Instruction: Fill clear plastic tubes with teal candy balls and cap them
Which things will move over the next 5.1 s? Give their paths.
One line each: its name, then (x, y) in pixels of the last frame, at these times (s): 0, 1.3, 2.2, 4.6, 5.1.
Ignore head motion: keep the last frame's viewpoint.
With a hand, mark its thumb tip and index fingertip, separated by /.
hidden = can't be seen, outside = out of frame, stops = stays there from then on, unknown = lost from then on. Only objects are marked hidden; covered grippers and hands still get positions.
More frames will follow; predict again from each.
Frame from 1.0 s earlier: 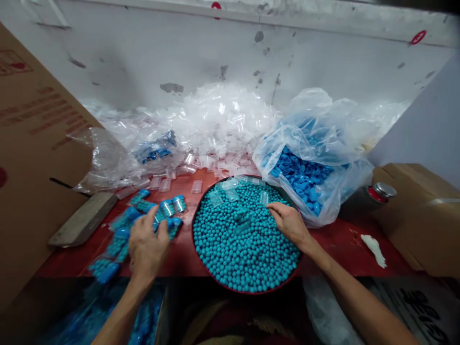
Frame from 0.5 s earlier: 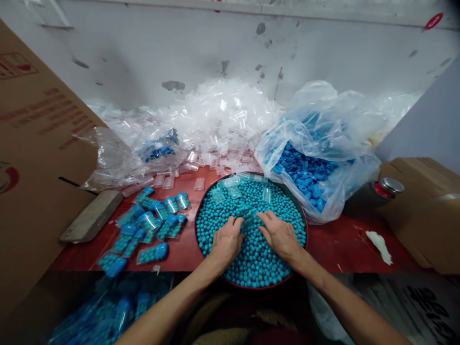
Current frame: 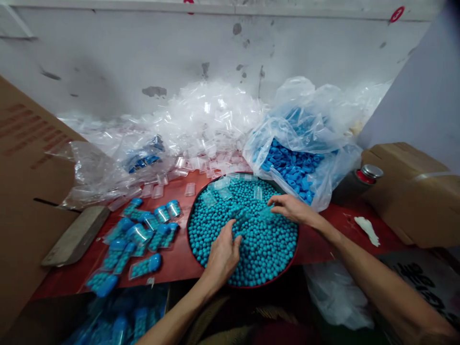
clear tube of teal candy: (239, 226) (249, 235) (253, 234) hidden hidden
left hand: (239, 235)/(237, 221) (248, 243)/(246, 222) (256, 234)/(254, 230) unknown
right hand: (268, 214)/(264, 211) (251, 230)/(249, 228) (254, 216)/(255, 221) (280, 159)/(278, 158) (287, 149)/(288, 147)

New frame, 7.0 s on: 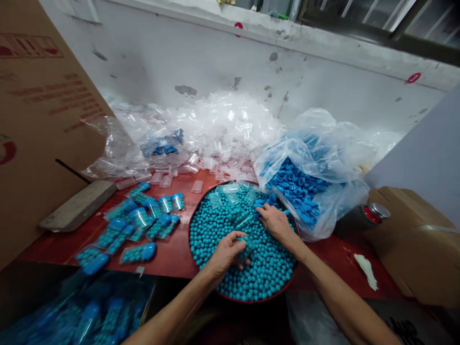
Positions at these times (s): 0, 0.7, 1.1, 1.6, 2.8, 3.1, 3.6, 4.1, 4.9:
clear tube of teal candy: (242, 250) (246, 246) (248, 249) (248, 255) (248, 254) (248, 255) (246, 254) (243, 250) (247, 258)
handful of blue plastic caps: (264, 202) (270, 213) stops
blue plastic cap: hidden (250, 234) (250, 240) (249, 244) (251, 242) (251, 244) (247, 243) (244, 242) (248, 246)
left hand: (248, 241)/(247, 238) (247, 242)/(245, 237) (246, 244)/(247, 234) (247, 250)/(253, 233) (251, 261)/(253, 241) (250, 264)/(250, 237) (251, 263)/(250, 234) (250, 255)/(250, 240) (252, 251)/(254, 242)
right hand: (263, 217)/(259, 212) (255, 232)/(249, 227) (254, 239)/(244, 228) (253, 242)/(244, 232) (256, 243)/(249, 235) (255, 248)/(250, 245) (253, 248)/(247, 247) (263, 246)/(257, 233) (241, 270)/(251, 238)

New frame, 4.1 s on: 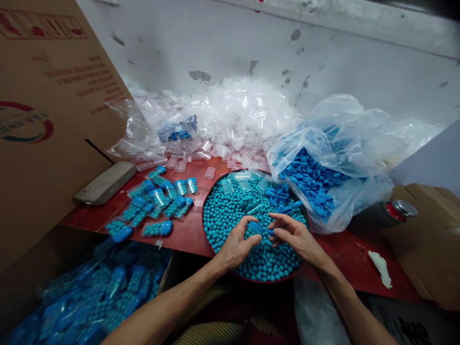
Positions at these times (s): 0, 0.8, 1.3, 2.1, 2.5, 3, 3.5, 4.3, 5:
clear tube of teal candy: (254, 233) (258, 241) (226, 222) (149, 238) stops
clear tube of teal candy: hidden hidden hidden (256, 214) (256, 219) (253, 229) (254, 237) (253, 232) (248, 229)
blue plastic cap: (255, 226) (259, 229) (230, 217) (154, 242) stops
left hand: (261, 238)/(261, 224) (263, 233)/(266, 226) (228, 219)/(229, 209) (250, 217)/(252, 214) (254, 216)/(254, 219) (251, 213)/(262, 223) (260, 234)/(261, 231) (257, 226)/(256, 223) (254, 221)/(252, 220)
right hand: (274, 230)/(268, 218) (251, 250)/(262, 222) (246, 251)/(251, 220) (263, 215)/(258, 210) (262, 218)/(258, 212) (265, 229)/(257, 215) (273, 217)/(266, 216) (275, 217)/(270, 216) (281, 221)/(271, 211)

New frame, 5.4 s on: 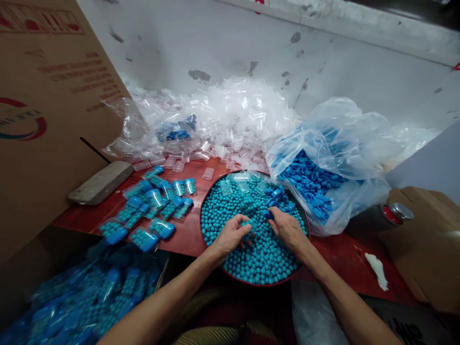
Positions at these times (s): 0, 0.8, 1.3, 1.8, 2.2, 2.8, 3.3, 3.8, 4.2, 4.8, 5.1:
clear tube of teal candy: (247, 230) (249, 228) (250, 230) (249, 232) (248, 234) (253, 229) (251, 235) (246, 237) (205, 206) (186, 211) (186, 211)
blue plastic cap: (269, 216) (255, 222) (253, 222) (252, 225) (250, 229) (255, 225) (252, 224) (245, 225) (211, 203) (193, 206) (193, 206)
left hand: (253, 225)/(250, 223) (255, 228)/(255, 215) (259, 243)/(255, 215) (255, 241)/(255, 215) (256, 243)/(258, 227) (257, 235)/(255, 210) (256, 233)/(258, 217) (252, 228)/(253, 225) (211, 209)/(211, 198) (245, 218)/(249, 206) (248, 214)/(251, 210)
right hand: (267, 220)/(263, 216) (263, 228)/(256, 221) (261, 225)/(255, 223) (260, 231)/(253, 228) (259, 235)/(254, 240) (264, 221)/(264, 208) (245, 249)/(254, 218) (239, 247)/(246, 218) (258, 222)/(260, 201) (253, 216)/(250, 212) (251, 214)/(248, 215)

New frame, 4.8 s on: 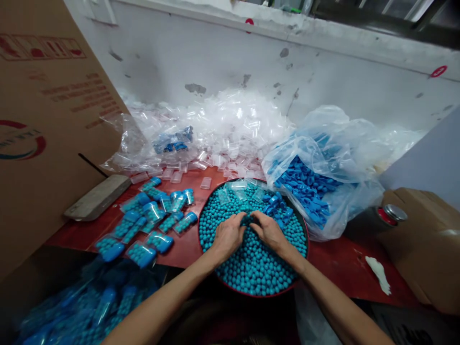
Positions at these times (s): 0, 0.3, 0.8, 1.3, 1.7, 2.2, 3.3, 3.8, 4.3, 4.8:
clear tube of teal candy: (247, 220) (246, 221) (243, 235) (247, 238) stops
blue plastic cap: hidden hidden (271, 218) (259, 231) (256, 233) (256, 228) (259, 235) (251, 227) (250, 231) (249, 233)
left hand: (244, 228)/(247, 215) (246, 223)/(250, 219) (253, 234)/(249, 235) (252, 237)/(253, 234) (249, 233)/(250, 232) (252, 236)/(252, 234) (255, 242)/(252, 238) (253, 239)/(255, 230) (254, 240)/(256, 223) (253, 241)/(256, 227)
right hand: (252, 225)/(249, 221) (250, 223)/(247, 224) (271, 223)/(273, 221) (262, 234)/(257, 233) (261, 239)/(256, 238) (261, 228)/(256, 225) (263, 240)/(259, 232) (260, 234)/(255, 224) (258, 236)/(250, 227) (257, 241)/(249, 240)

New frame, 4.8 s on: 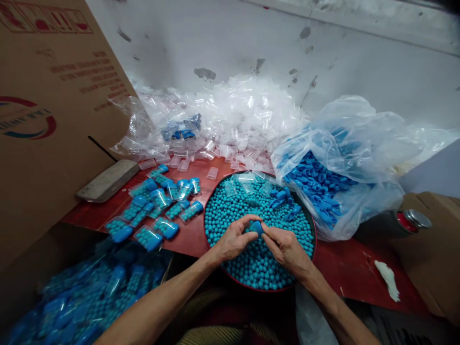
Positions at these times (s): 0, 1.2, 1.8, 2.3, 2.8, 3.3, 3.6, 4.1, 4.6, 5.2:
clear tube of teal candy: (254, 233) (253, 229) (249, 236) (181, 192) (174, 191) stops
clear tube of teal candy: hidden hidden hidden hidden (252, 213) (251, 217) (252, 222) (251, 226) (249, 227) (252, 228)
blue plastic cap: (256, 227) (254, 219) (249, 224) (186, 190) (173, 186) stops
blue plastic cap: hidden hidden hidden hidden hidden hidden (272, 209) (275, 216) (279, 226) (272, 214)
left hand: (260, 235)/(263, 221) (260, 229)/(261, 212) (256, 227)/(257, 225) (194, 194)/(192, 186) (244, 215)/(251, 212) (254, 221)/(254, 219) (256, 221)/(255, 217) (248, 210)/(258, 213) (253, 222)/(254, 217) (257, 227)/(256, 221)
right hand: (265, 235)/(255, 233) (248, 248)/(256, 214) (240, 244)/(250, 218) (270, 225)/(266, 213) (260, 215)/(256, 211) (276, 210)/(269, 205) (275, 214)/(270, 204) (275, 230)/(267, 228) (305, 213)/(302, 219) (274, 219)/(273, 212)

